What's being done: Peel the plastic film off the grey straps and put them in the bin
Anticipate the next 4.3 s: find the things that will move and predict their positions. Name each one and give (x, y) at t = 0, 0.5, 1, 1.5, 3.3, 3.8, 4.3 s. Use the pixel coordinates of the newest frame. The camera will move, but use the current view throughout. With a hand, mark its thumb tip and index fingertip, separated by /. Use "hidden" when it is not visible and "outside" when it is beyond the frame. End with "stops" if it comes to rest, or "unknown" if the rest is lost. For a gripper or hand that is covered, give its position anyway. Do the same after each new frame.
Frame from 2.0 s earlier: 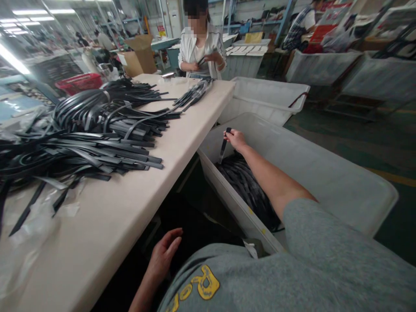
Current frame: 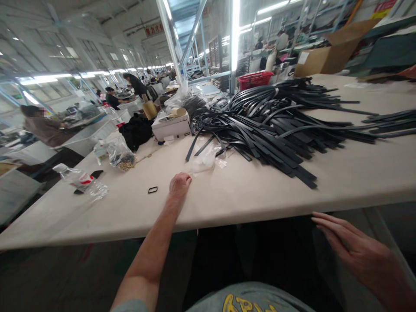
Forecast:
clear plastic sleeve: (199, 167) (194, 173) (204, 184) (208, 201) hidden hidden (242, 190)
dark grey strap: hidden hidden hidden hidden (207, 141) (343, 91) (385, 273)
left hand: (189, 180)/(191, 181) (182, 179)/(183, 180) (203, 192)/(204, 184) (206, 177)/(207, 169) unknown

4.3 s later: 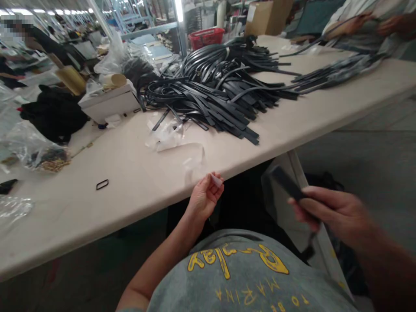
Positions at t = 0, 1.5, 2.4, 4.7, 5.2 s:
clear plastic sleeve: (200, 159) (203, 154) (219, 160) (246, 174) (246, 174)
dark grey strap: (294, 192) (246, 194) (253, 196) (271, 201) (265, 192)
left hand: (210, 173)/(212, 175) (218, 172)/(217, 176) (262, 203)/(264, 203) (330, 253)/(320, 240) (298, 227)/(295, 216)
right hand: (294, 197)/(288, 203) (248, 196)/(248, 204) (275, 218)/(268, 197) unknown

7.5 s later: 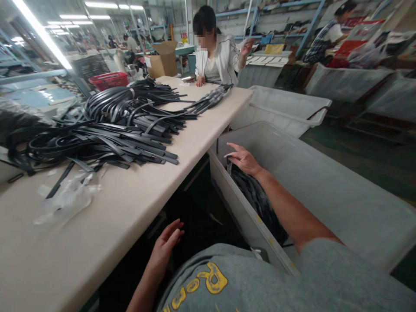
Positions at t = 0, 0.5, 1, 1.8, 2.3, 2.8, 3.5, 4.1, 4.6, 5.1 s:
dark grey strap: hidden hidden (161, 156) (115, 164) (125, 195) (187, 193) (198, 190) (131, 217) (127, 206) (156, 194)
clear plastic sleeve: hidden hidden hidden hidden hidden hidden (65, 202) (93, 216) (108, 217) (106, 221)
left hand: (180, 228)/(179, 220) (190, 232)/(191, 224) (186, 231)/(188, 222) unknown

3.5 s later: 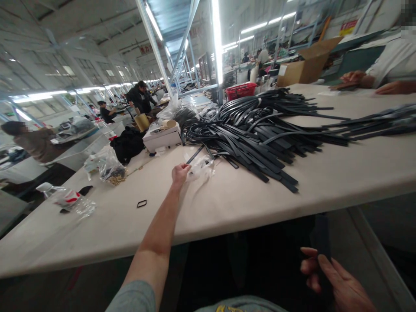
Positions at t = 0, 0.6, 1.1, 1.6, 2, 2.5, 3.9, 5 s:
dark grey strap: (323, 247) (239, 216) (240, 205) (274, 216) (275, 246) (267, 244) (300, 267) (303, 269)
clear plastic sleeve: (195, 172) (217, 195) (223, 203) (223, 206) (227, 197) (234, 202) (270, 231) (271, 231)
left hand: (190, 165)/(190, 167) (222, 230)/(225, 232) (228, 239)/(225, 227) (245, 223)/(242, 227) (251, 212)/(252, 217) (265, 234)/(266, 236) outside outside
right hand: (316, 252)/(304, 251) (237, 223)/(236, 236) (233, 219)/(235, 224) (271, 226)/(259, 230) (276, 260)/(277, 281) (276, 256)/(271, 273) outside/(352, 302) unknown

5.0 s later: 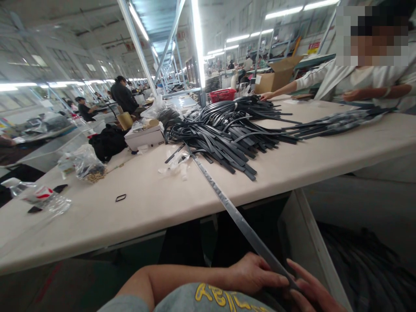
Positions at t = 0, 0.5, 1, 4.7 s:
dark grey strap: (250, 234) (234, 212) (217, 213) hidden
clear plastic sleeve: (231, 209) (226, 203) (217, 213) hidden
left hand: (290, 281)/(294, 281) (247, 211)/(250, 211) (208, 174)/(212, 170) (182, 187)/(185, 187)

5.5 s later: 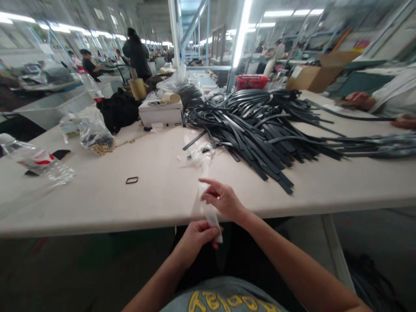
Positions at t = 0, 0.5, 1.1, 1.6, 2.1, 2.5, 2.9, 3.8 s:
clear plastic sleeve: (206, 199) (187, 185) (168, 169) (190, 171) (209, 176) (227, 186) (217, 178) (215, 177)
small bunch of dark grey straps: hidden (234, 149) (243, 150) (251, 215) (274, 240) (261, 198) (296, 217) (293, 260)
right hand: (203, 196)/(198, 180) (238, 160)/(240, 152) (249, 158)/(252, 161) (267, 238)/(270, 247) unknown

